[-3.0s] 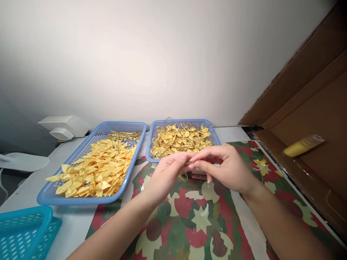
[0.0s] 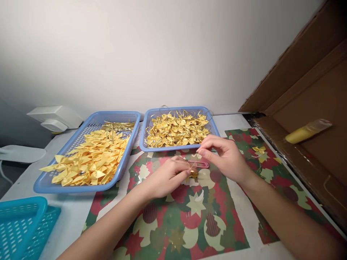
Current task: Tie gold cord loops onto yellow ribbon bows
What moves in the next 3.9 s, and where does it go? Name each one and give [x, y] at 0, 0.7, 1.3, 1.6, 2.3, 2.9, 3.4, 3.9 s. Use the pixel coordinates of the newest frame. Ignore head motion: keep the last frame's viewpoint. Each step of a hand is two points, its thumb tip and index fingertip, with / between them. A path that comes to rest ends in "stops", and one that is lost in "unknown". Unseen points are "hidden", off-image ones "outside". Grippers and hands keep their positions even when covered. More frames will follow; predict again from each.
sewing needle with thread: [197, 154] [204, 148] [204, 150] [204, 150] hidden hidden hidden hidden
left hand: [191, 170]/[201, 175] [183, 180]/[186, 180] [191, 184]/[196, 189] [196, 188]/[194, 189] [212, 162]/[209, 165] [205, 159]/[205, 162] [199, 148]/[198, 152] [202, 152]/[203, 155]
right hand: [198, 149]/[200, 156] [209, 145]/[212, 152] [208, 148]/[210, 154] [209, 149]/[211, 155] [205, 153]/[206, 158] [201, 173]/[202, 178] [197, 186]/[197, 190] [197, 170]/[194, 167]

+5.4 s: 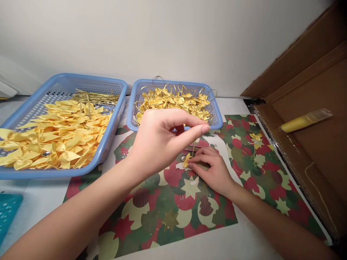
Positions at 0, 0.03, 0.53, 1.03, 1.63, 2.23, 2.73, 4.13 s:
left hand: [208, 126]/[207, 133] [208, 125]/[205, 131] [212, 139]/[212, 144] [272, 247]/[275, 251] [261, 258]/[254, 247] outside outside/[247, 258] [249, 259]/[244, 252]
right hand: [191, 162]/[187, 163] [190, 162]/[187, 163] [191, 168]/[195, 163] unknown

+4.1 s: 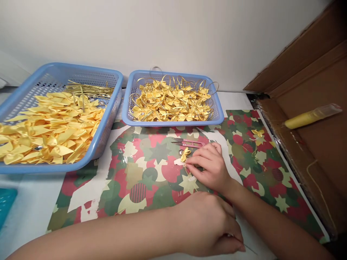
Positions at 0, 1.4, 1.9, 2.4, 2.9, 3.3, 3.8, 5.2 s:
left hand: [246, 257]/[241, 248] outside outside [255, 162]/[250, 168] unknown
right hand: [188, 159]/[188, 165] [190, 154]/[190, 161] [191, 154]/[190, 161] [203, 160]/[188, 157] [187, 154]/[181, 158] [190, 149]/[186, 151] [189, 150]/[186, 154] [193, 149]/[192, 152]

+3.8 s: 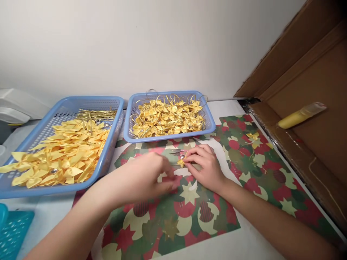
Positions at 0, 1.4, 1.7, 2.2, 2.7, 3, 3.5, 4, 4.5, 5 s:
yellow ribbon bow with gold cord loop: [181, 162] [187, 160] [187, 161] stops
pink thread snips: [182, 153] [182, 153] [182, 153] [187, 153] [192, 151] [202, 150] [200, 165] [197, 164] [197, 164] [199, 150]
right hand: [187, 160]/[184, 164] [191, 158]/[190, 161] [192, 161]/[191, 166] [192, 155]/[190, 155] [195, 152]/[198, 154] [201, 153]/[205, 153] [200, 166]/[211, 171] [198, 164]/[210, 171] [198, 163]/[209, 170] [199, 153]/[203, 151]

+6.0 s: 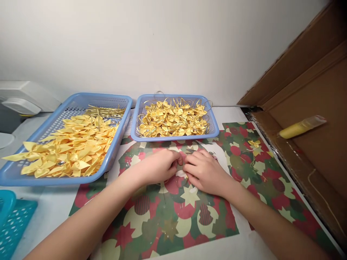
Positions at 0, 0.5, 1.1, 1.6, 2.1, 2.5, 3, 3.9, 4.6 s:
yellow ribbon bow with gold cord loop: [195, 159] [198, 156] [197, 157] [198, 157] [198, 160] [198, 161] [198, 158] [198, 162] [192, 153]
left hand: [175, 166]/[178, 171] [199, 172]/[190, 171] [193, 161]/[189, 167] [193, 162]/[186, 167] [192, 161]/[187, 171] [194, 160]/[189, 172] [196, 162]/[188, 169] [195, 162]/[187, 172] [188, 156]/[184, 167]
right hand: [188, 171]/[187, 173] [203, 157]/[201, 159] [202, 162]/[202, 163] [202, 159]/[204, 169] [203, 160]/[211, 173] [205, 161]/[213, 174] [203, 162]/[205, 167] [203, 162]/[210, 173] [200, 160]/[202, 158]

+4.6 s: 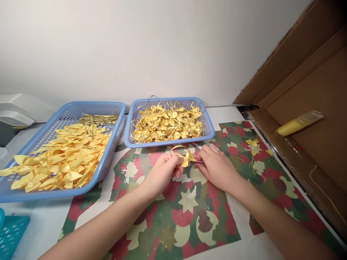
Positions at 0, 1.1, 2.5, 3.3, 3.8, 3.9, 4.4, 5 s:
yellow ribbon bow with gold cord loop: [187, 157] [183, 152] [183, 146] [186, 154] stops
left hand: [183, 160]/[179, 173] [179, 153]/[179, 168] [182, 149]/[191, 155] [186, 155]/[183, 173] [184, 155]/[183, 173] [184, 155]/[184, 172] [186, 156]/[182, 176] [185, 157]/[182, 175]
right hand: [197, 163]/[199, 161] [199, 164]/[207, 167] [197, 159]/[195, 152] [199, 161]/[207, 169] stops

